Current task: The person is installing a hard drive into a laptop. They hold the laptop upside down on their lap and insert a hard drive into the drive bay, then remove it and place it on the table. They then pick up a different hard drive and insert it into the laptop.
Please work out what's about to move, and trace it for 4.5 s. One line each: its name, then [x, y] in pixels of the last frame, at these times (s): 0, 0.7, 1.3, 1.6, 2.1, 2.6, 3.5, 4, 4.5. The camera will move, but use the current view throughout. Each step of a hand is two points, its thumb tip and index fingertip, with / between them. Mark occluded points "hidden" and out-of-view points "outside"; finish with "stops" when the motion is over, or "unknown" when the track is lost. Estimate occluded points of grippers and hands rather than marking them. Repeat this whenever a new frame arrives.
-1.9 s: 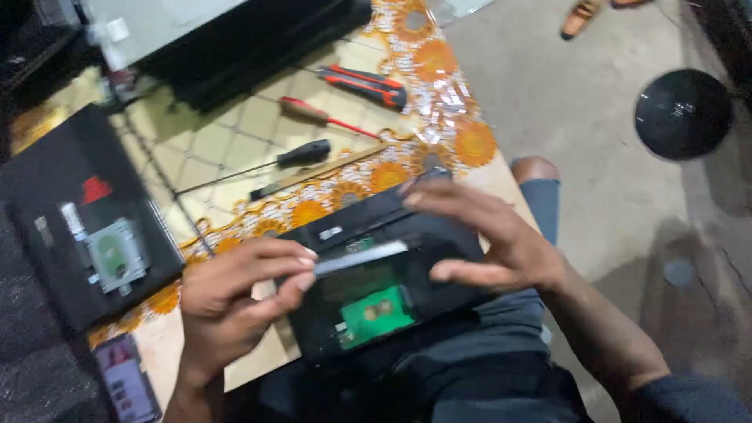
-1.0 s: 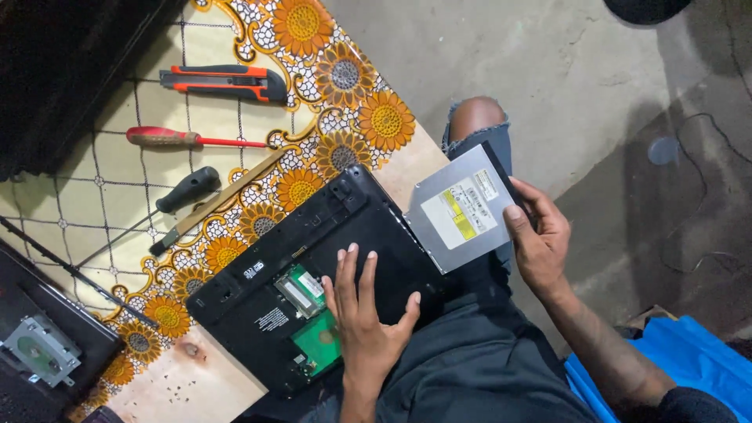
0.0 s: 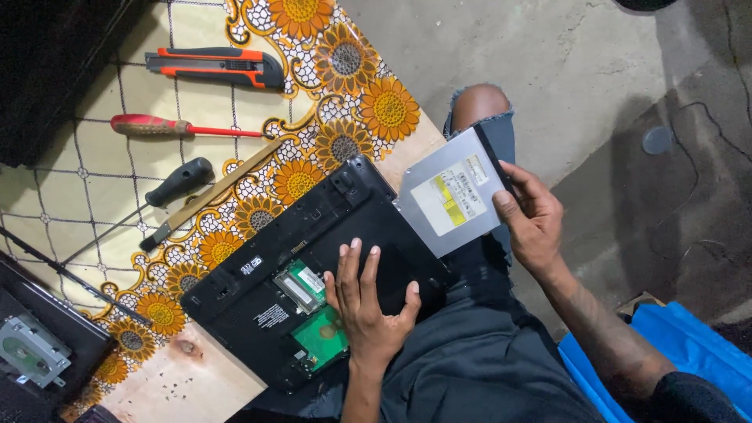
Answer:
silver laptop optical drive with black bezel: [456, 193] [466, 186] [489, 248] [478, 209] [463, 203] [457, 203] [438, 218] [416, 226] [415, 226]
left hand: [411, 283]/[377, 250] [445, 294]/[403, 244] [429, 271]/[413, 232] [424, 273]/[383, 234] [403, 328]/[355, 299] [400, 325]/[353, 295] [402, 324]/[355, 295] [402, 321]/[356, 295] [402, 317]/[359, 295]
right hand: [499, 196]/[501, 166] [513, 189]/[511, 159] [573, 235]/[524, 180] [528, 204]/[532, 161] [506, 206]/[517, 163] [504, 206]/[512, 164] [462, 227]/[462, 187] [430, 263]/[430, 229] [430, 252]/[428, 232]

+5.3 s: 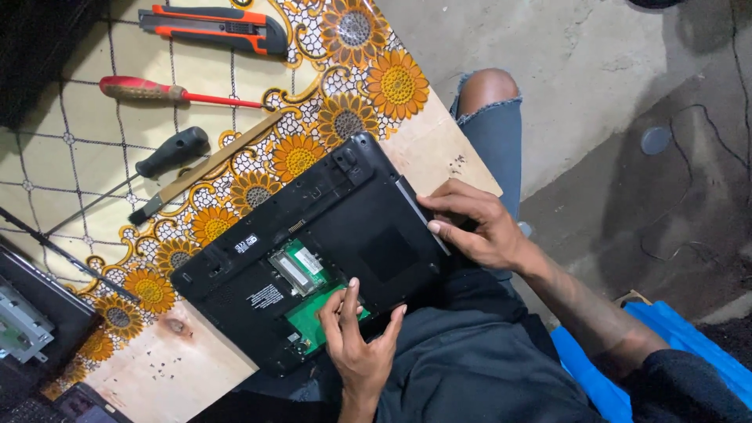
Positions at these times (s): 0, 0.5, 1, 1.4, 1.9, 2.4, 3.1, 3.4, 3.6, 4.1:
left hand: [399, 303]/[353, 281] [396, 310]/[342, 284] [391, 311]/[346, 295] [390, 308]/[348, 297] [392, 308]/[349, 297] [396, 308]/[352, 296] [399, 309]/[337, 286] [400, 304]/[342, 282] stops
right hand: [431, 224]/[417, 198] [439, 214]/[428, 186] [426, 223]/[416, 200] [443, 211]/[435, 185] [430, 226]/[422, 203] [430, 229]/[419, 205] [434, 224]/[420, 197] [429, 228]/[417, 202] [430, 233]/[415, 205] [431, 229]/[415, 194]

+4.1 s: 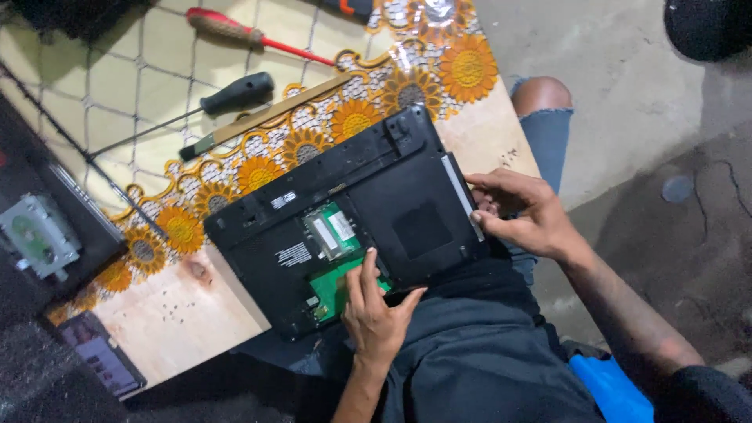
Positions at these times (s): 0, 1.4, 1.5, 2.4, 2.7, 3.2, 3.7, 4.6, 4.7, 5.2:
silver laptop optical drive with black bezel: [463, 197] [469, 196] [470, 194] [490, 183] [491, 184] [503, 175] [489, 181] [470, 193] stops
right hand: [476, 214]/[466, 177] [483, 214]/[475, 172] [487, 211]/[480, 168] [511, 185]/[520, 140] [514, 192]/[529, 138] [537, 185]/[549, 127] [509, 190]/[522, 136] [484, 206]/[478, 162] stops

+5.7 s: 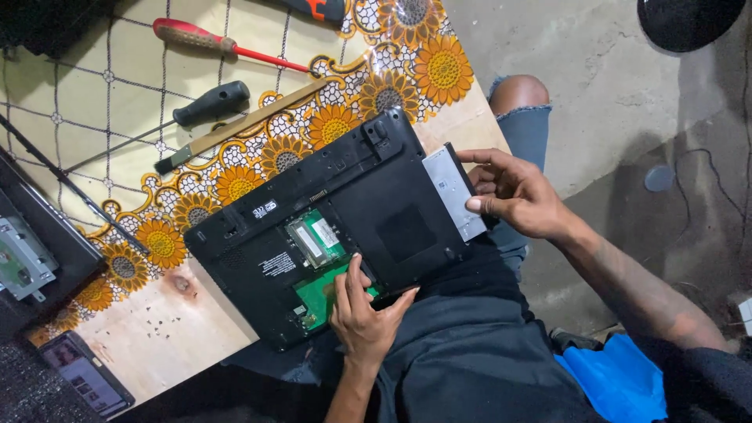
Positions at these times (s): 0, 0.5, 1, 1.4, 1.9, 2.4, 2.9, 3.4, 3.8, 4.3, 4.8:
silver laptop optical drive with black bezel: [455, 193] [452, 194] [464, 186] [454, 194] [454, 193] [462, 189] [473, 187] [479, 186] [480, 189] [459, 198] [458, 197]
right hand: [468, 202]/[456, 156] [467, 207]/[455, 161] [488, 193]/[474, 147] [468, 204]/[454, 161] [470, 205]/[456, 164] [483, 197]/[469, 153] [506, 194]/[490, 139] [516, 191]/[501, 133] [520, 195]/[507, 139] [477, 212]/[459, 158] [470, 209]/[459, 159]

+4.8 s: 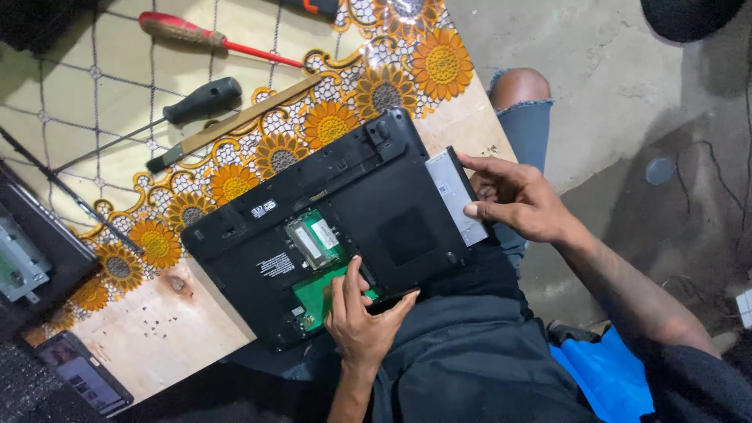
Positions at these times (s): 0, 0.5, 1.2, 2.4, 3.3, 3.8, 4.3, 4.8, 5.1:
left hand: [415, 286]/[360, 258] [413, 285]/[358, 261] [417, 284]/[359, 260] [408, 292]/[352, 269] [406, 291]/[368, 281] [409, 294]/[366, 279] [412, 296]/[371, 284] [415, 301]/[373, 283] [413, 302]/[376, 285]
right hand: [469, 208]/[457, 157] [454, 225]/[438, 169] [442, 232]/[435, 174] [456, 221]/[441, 171] [456, 223]/[439, 170] [456, 217]/[442, 168] [458, 214]/[450, 177] [464, 216]/[452, 181] [459, 219]/[449, 185]

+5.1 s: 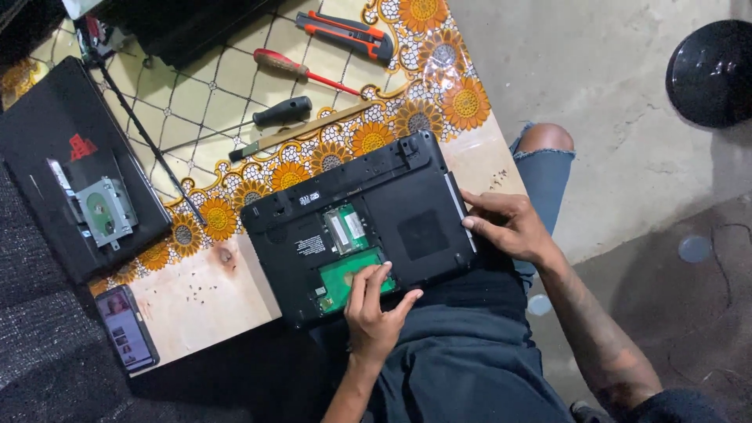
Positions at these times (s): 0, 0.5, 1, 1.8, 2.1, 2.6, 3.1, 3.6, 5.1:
left hand: [419, 290]/[389, 266] [408, 285]/[389, 269] [406, 285]/[388, 269] [384, 300]/[379, 291] [389, 292]/[386, 294] [425, 286]/[416, 272] [459, 273]/[488, 240] [480, 255]/[491, 254] [509, 256]/[503, 257]
right hand: [466, 221]/[460, 193] [467, 222]/[461, 192] [465, 226]/[458, 194] [469, 246]/[472, 204] [474, 274]/[483, 238] [475, 272]/[479, 242] [472, 270]/[476, 240] [477, 269]/[484, 254] [466, 226]/[460, 214]

